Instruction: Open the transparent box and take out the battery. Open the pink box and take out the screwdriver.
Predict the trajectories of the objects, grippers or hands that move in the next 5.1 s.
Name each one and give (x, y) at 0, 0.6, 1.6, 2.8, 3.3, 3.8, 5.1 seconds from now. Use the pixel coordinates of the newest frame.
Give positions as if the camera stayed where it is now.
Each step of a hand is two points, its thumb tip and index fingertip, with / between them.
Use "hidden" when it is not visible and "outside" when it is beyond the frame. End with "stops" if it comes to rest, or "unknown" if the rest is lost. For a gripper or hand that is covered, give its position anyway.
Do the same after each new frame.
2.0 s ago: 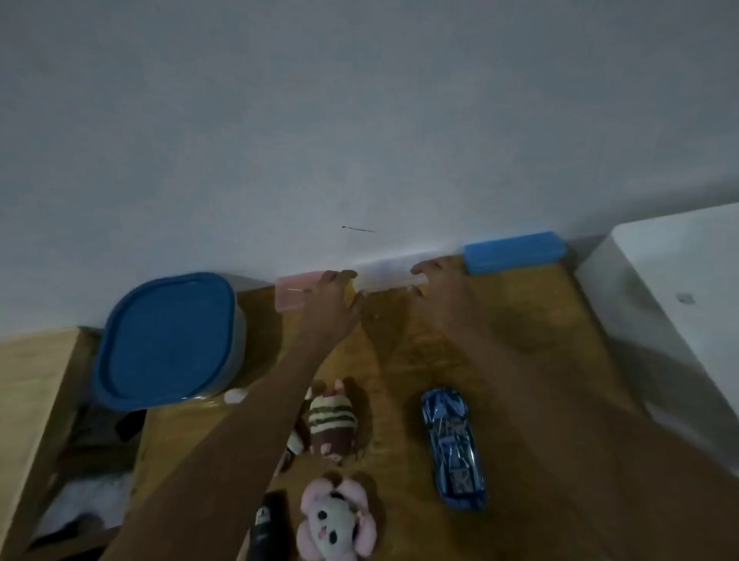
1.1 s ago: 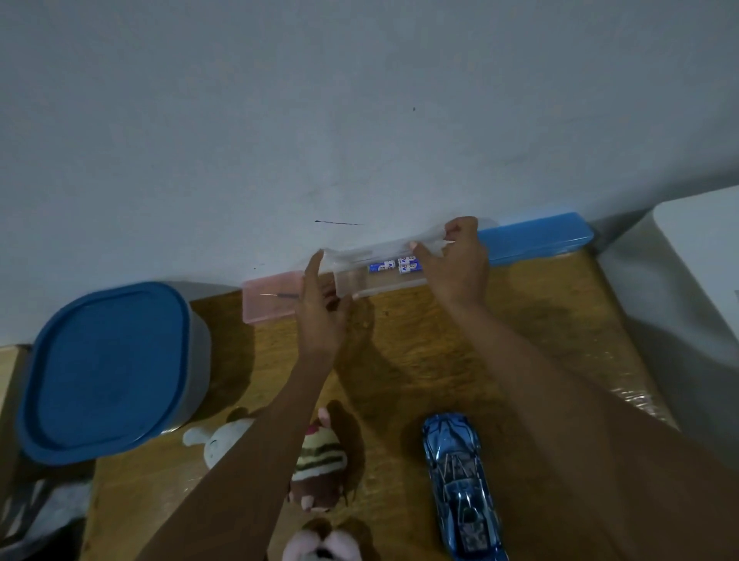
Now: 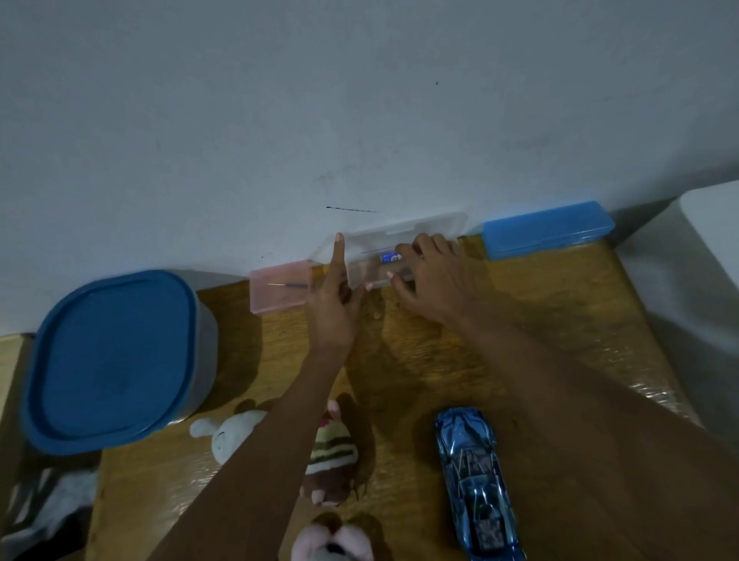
bunch of three blue and white batteries: (393, 258) (389, 260) (395, 276) (410, 297) (417, 306) (434, 304) (434, 304)
left hand: (363, 284)/(332, 236) (366, 284)/(330, 235) (366, 284)/(330, 233) (367, 281)/(327, 234) (366, 281)/(327, 235) (367, 283)/(326, 236) (352, 271)/(337, 245)
right hand: (394, 271)/(404, 251) (400, 275)/(400, 254) (386, 280)/(399, 263) (412, 300)/(404, 288) (419, 314)/(411, 298) (445, 237)/(458, 205) (422, 250)/(441, 226)

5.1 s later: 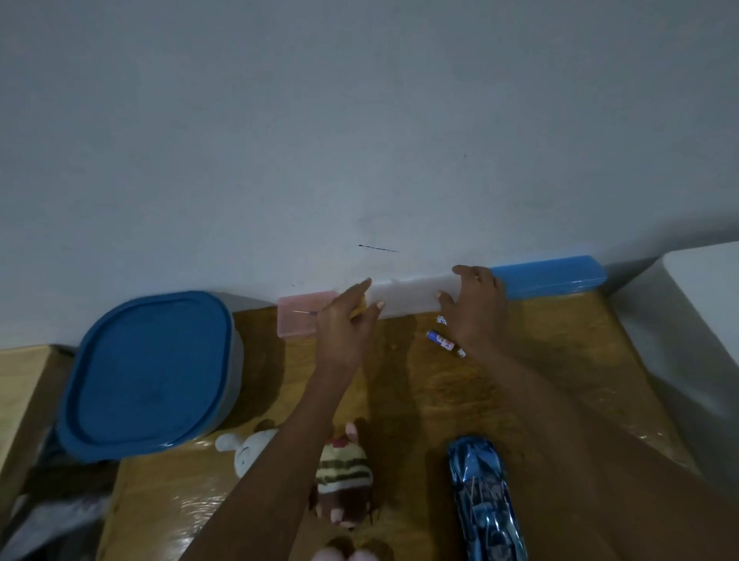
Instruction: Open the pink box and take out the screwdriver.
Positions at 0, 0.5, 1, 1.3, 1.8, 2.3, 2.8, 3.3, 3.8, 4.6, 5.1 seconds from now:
small screwdriver: (308, 312) (308, 312) (308, 312) (308, 312) (308, 312) (308, 312) (308, 312) (315, 317) (317, 317) (323, 295) (327, 312)
left hand: (378, 302)/(365, 279) (305, 335)/(290, 307) (297, 341)/(283, 312) (298, 341)/(282, 315) (297, 338)/(282, 313) (298, 339)/(268, 299) (309, 337)/(273, 291) (308, 337)/(274, 289) (311, 335)/(278, 290) (312, 339)/(271, 294) (306, 337)/(291, 312)
right hand: (440, 289)/(456, 269) (321, 333)/(319, 305) (329, 332)/(321, 309) (329, 333)/(323, 310) (316, 329)/(319, 308) (309, 312)/(315, 295) (321, 297)/(323, 278) (325, 313)/(324, 299) (320, 316)/(321, 306) (334, 304)/(323, 286) (334, 317)/(328, 303)

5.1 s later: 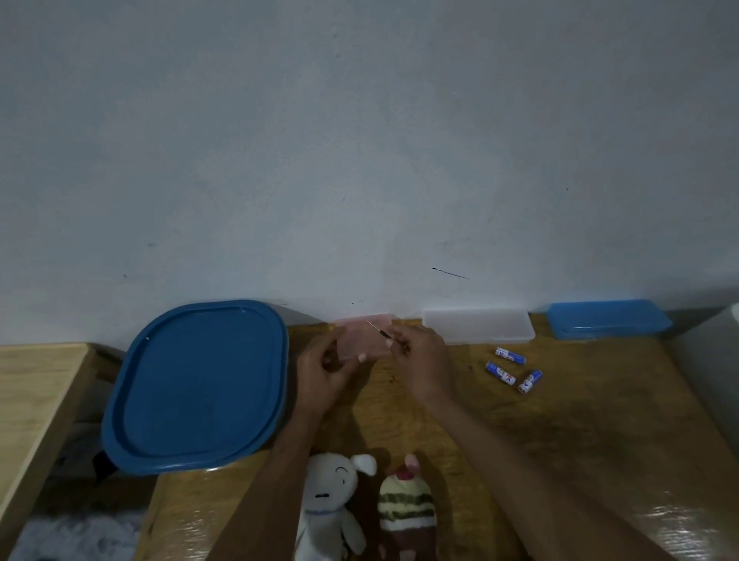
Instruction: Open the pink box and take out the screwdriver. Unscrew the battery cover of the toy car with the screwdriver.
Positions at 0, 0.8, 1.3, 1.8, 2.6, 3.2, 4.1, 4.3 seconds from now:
small screwdriver: (385, 333) (444, 343) (664, 466) outside outside outside outside outside
blue toy car: (541, 557) (541, 557) (541, 557) (530, 515) (575, 492) (569, 492) (628, 487) (635, 489)
black battery cover: hidden hidden hidden hidden hidden (626, 543) (697, 535) (704, 534)
left hand: (366, 356)/(346, 330) (405, 368)/(380, 340) (600, 528)/(567, 456) outside/(584, 495) (648, 519)/(674, 476) (612, 511)/(633, 450) (723, 558)/(678, 479) outside/(686, 476)
right hand: (393, 339)/(387, 323) (447, 348)/(438, 338) (647, 465)/(633, 447) (728, 526)/(717, 512) outside outside outside outside

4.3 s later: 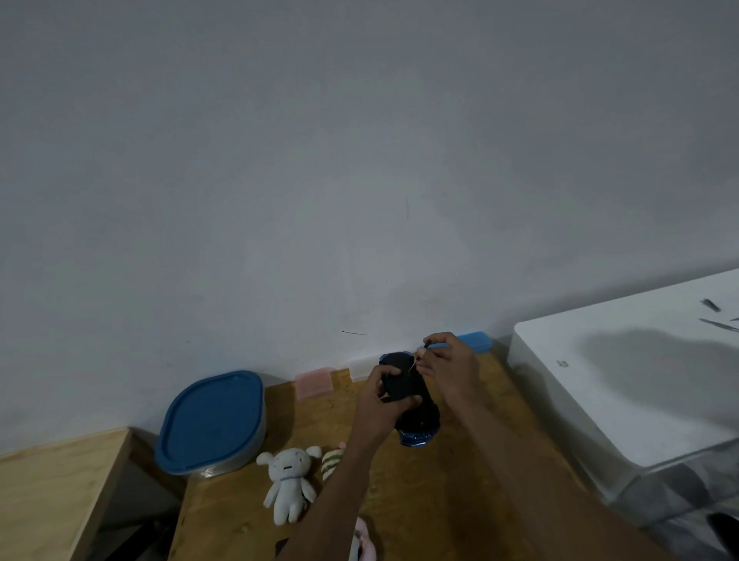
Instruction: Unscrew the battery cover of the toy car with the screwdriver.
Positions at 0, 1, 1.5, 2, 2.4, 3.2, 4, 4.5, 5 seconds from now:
small screwdriver: (418, 356) (417, 343) (415, 338) (416, 337) (417, 338) (415, 336) (414, 333) (427, 327) (455, 417)
blue toy car: (410, 399) (413, 394) (413, 389) (413, 387) (415, 391) (415, 388) (418, 386) (415, 390) (407, 409)
black battery cover: (408, 393) (412, 388) (411, 382) (411, 382) (412, 384) (411, 381) (413, 379) (413, 383) (407, 402)
left hand: (417, 399)/(400, 375) (430, 408)/(404, 371) (427, 401)/(404, 365) (428, 399)/(403, 363) (430, 402)/(406, 366) (430, 398)/(404, 365) (437, 400)/(408, 366) (432, 407)/(407, 371) (421, 427)/(397, 394)
right hand: (422, 349)/(425, 345) (415, 347)/(422, 340) (413, 341)/(419, 329) (414, 339)/(420, 333) (419, 340)/(419, 327) (417, 337)/(418, 327) (419, 339)/(417, 322) (432, 333)/(434, 315) (454, 432)/(451, 424)

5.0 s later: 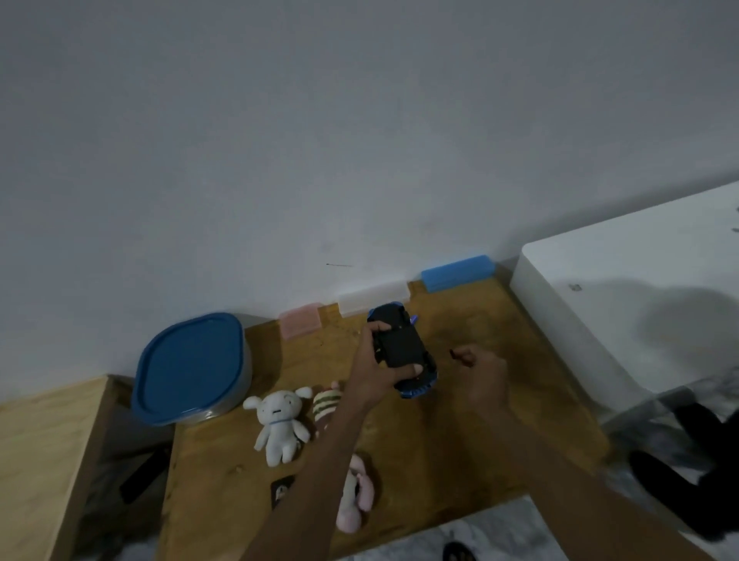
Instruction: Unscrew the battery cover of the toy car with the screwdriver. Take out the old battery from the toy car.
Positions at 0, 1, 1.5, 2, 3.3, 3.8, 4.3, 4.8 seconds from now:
small screwdriver: (457, 356) (468, 384) (474, 398) stops
blue toy car: (402, 349) (392, 357) (379, 337) (376, 340) (389, 368) (387, 332) stops
black battery cover: (402, 346) (391, 354) (372, 334) (367, 326) (445, 405) (447, 412) stops
blue and white battery: hidden hidden hidden hidden (385, 357) (383, 320) (391, 313) (390, 309)
blue and white battery: hidden hidden hidden hidden (389, 366) (387, 328) stops
blue and white battery: hidden hidden hidden (379, 345) (391, 374) (391, 335) (399, 329) (394, 334)
left hand: (418, 368)/(390, 333) (409, 378)/(381, 341) (398, 357)/(369, 319) (391, 361)/(368, 313) (401, 398)/(380, 344) (405, 363)/(375, 306) (408, 364)/(384, 299) (410, 366)/(387, 301)
right hand: (454, 366)/(451, 358) (442, 342)/(446, 330) (377, 314)/(374, 309) (380, 309)/(378, 307) (447, 391)/(451, 386) (395, 311)/(400, 312) (406, 301)/(405, 304) (390, 299)/(397, 303)

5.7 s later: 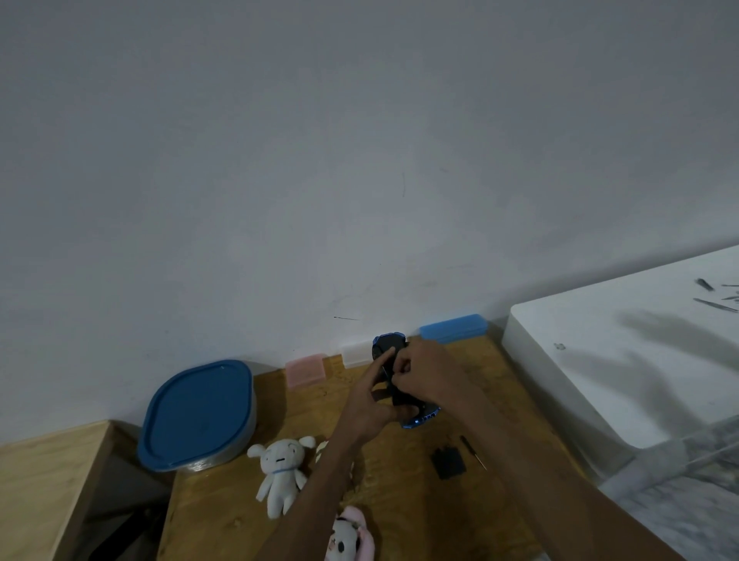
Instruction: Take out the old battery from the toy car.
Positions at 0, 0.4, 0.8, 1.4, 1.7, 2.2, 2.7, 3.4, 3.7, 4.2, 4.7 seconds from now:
blue toy car: (403, 382) (405, 385) (411, 394) (408, 385) (407, 386) (400, 378) (394, 373) (397, 370) (400, 369) (404, 376) (401, 424)
blue and white battery: hidden hidden hidden hidden hidden (433, 372) (426, 371) (439, 370) (436, 360) (441, 362) (445, 384)
blue and white battery: hidden hidden hidden (404, 370) (416, 354) (435, 376) (434, 373) (431, 368) (430, 358) (438, 353) hidden
blue and white battery: hidden hidden hidden (408, 389) (409, 389) (402, 382) (401, 378) (401, 373) (408, 369) (435, 360) hidden
left hand: (414, 416)/(395, 353) (419, 420)/(397, 355) (422, 429)/(402, 363) (415, 419)/(397, 354) (411, 420)/(392, 356) (406, 410)/(385, 349) (407, 410)/(383, 350) (408, 403)/(385, 346) (411, 400)/(389, 345) (411, 409)/(389, 349) (403, 459)/(389, 396)
right hand: (396, 373)/(393, 369) (392, 377)/(398, 378) (399, 381)/(401, 380) (399, 369)/(399, 371) (417, 348)/(409, 353) (412, 369)/(419, 373) (412, 367)/(414, 371) (411, 364)/(418, 363) (408, 351)/(416, 350) (440, 328)/(426, 341) (425, 374)/(426, 384)

